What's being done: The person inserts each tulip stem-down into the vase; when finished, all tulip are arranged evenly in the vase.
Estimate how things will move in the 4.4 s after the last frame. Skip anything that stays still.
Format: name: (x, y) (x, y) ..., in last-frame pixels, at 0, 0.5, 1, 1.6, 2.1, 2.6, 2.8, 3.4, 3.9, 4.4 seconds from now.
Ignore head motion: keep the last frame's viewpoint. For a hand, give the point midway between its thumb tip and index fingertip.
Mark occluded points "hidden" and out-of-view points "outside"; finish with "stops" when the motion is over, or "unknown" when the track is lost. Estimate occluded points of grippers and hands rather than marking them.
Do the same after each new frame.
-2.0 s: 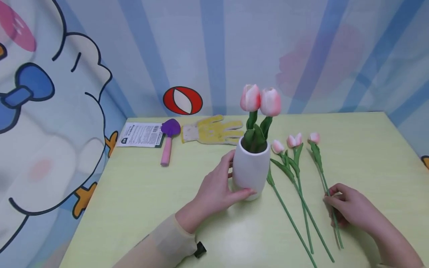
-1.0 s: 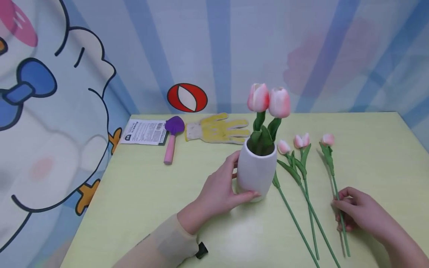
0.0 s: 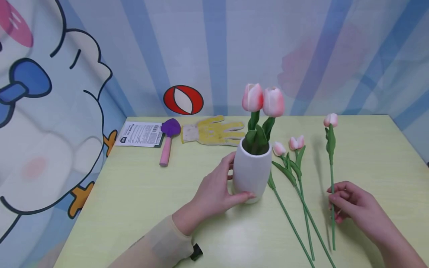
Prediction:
pink tulip with green stem: (332, 179) (333, 177) (334, 175) (333, 173) (331, 166) (329, 153) (331, 141) (326, 127) (339, 113) (340, 107)
left hand: (244, 170) (245, 165) (248, 167) (248, 166) (248, 166) (247, 166) (247, 166) (247, 167) (244, 159) (250, 153)
right hand: (319, 190) (319, 189) (318, 184) (318, 184) (316, 179) (310, 171) (311, 165) (306, 155) (315, 144) (317, 137)

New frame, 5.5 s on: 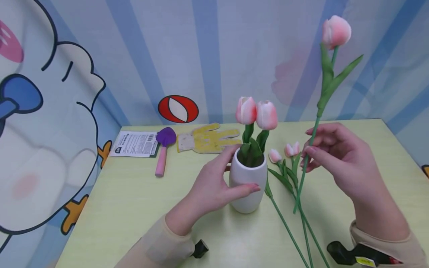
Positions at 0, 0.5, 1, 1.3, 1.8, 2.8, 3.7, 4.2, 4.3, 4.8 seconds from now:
pink tulip with green stem: (319, 115) (333, 106) (344, 103) (347, 100) (350, 93) (358, 79) (370, 55) (349, 52) (343, 55) (328, 64)
right hand: (301, 143) (304, 143) (307, 140) (308, 134) (309, 130) (317, 110) (332, 84) (312, 85) (307, 87) (294, 97)

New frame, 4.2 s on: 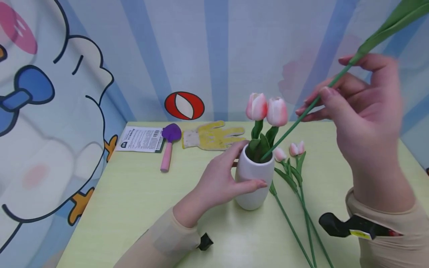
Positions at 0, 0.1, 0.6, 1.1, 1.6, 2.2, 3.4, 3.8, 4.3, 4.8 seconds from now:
pink tulip with green stem: (362, 51) (356, 54) (341, 62) (333, 70) (329, 82) (316, 101) (298, 125) (291, 131) (282, 137) (278, 141)
right hand: (323, 83) (319, 85) (305, 94) (301, 100) (295, 109) (293, 111) (286, 128) (284, 132) (275, 140) (270, 142)

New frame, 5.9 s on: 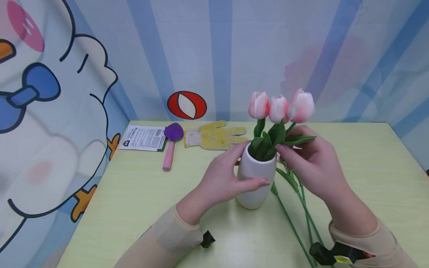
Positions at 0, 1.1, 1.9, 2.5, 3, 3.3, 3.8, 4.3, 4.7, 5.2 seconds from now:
pink tulip with green stem: (277, 143) (272, 147) (270, 150) stops
pink tulip with green stem: (304, 205) (304, 205) (304, 205) (304, 205) (305, 205) (305, 205) (306, 194) (306, 183) (306, 175) (311, 158)
right hand: (272, 143) (267, 150) (293, 181) (296, 204) (296, 204) (298, 203) (299, 195) (297, 187) (297, 178) (301, 168)

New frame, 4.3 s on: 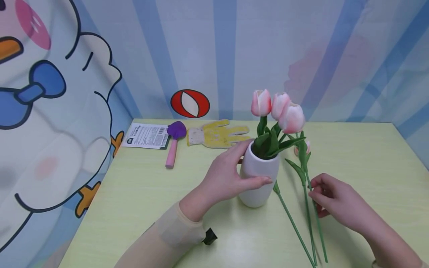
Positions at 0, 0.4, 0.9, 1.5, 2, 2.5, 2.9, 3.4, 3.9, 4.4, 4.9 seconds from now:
pink tulip with green stem: (309, 182) (309, 174) (315, 158) (318, 149) (325, 141) (335, 125) (350, 107) (373, 85) (397, 57) (380, 50) (354, 57)
right hand: (299, 186) (300, 178) (303, 167) (303, 164) (307, 161) (311, 150) (318, 135) (332, 116) (348, 89) (335, 87) (315, 96)

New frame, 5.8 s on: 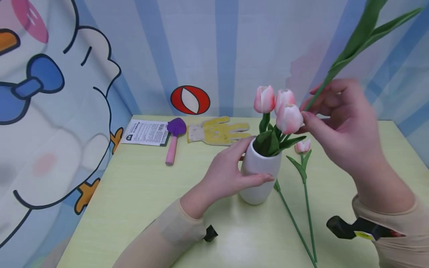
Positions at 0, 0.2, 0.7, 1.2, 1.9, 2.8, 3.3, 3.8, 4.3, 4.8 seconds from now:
pink tulip with green stem: (334, 71) (329, 76) (312, 102) (305, 109) (297, 124) (285, 134) (282, 141) (279, 144) stops
right hand: (300, 106) (298, 108) (295, 106) (298, 109) (290, 125) (281, 136) (280, 140) (278, 145) (272, 147) (280, 151)

